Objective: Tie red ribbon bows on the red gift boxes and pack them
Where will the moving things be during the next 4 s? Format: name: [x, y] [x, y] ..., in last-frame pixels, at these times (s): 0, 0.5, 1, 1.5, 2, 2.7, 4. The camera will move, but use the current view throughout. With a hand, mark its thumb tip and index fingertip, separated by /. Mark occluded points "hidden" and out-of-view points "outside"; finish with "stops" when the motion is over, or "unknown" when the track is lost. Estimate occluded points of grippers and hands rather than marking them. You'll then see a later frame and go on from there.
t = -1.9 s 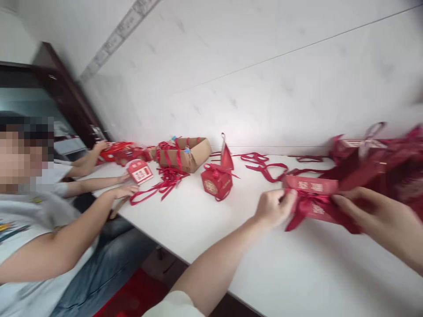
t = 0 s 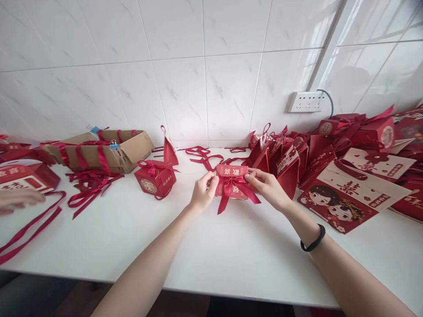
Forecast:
red gift box with ribbon bow: [233, 182] [229, 189] [237, 185] [231, 183] [234, 174] [269, 167] [250, 179]
left hand: [218, 176]/[211, 186] [221, 183]/[217, 192] [222, 182]/[220, 188] [218, 180]/[209, 191] [194, 169]/[197, 178] [205, 170]/[207, 176] [213, 193]/[229, 177]

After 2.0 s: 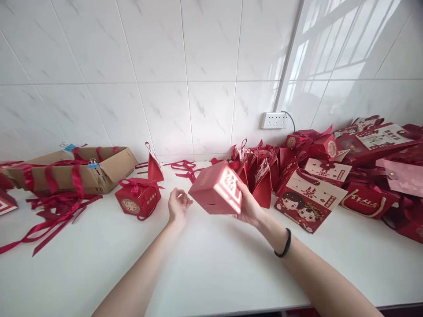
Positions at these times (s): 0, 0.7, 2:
red gift box with ribbon bow: [216, 188] [244, 181] [228, 193]
left hand: [179, 186]/[183, 195] [190, 187]/[192, 193] [196, 210]/[211, 193]
right hand: [232, 183]/[219, 187] [239, 182]/[220, 182] [256, 189]/[230, 183]

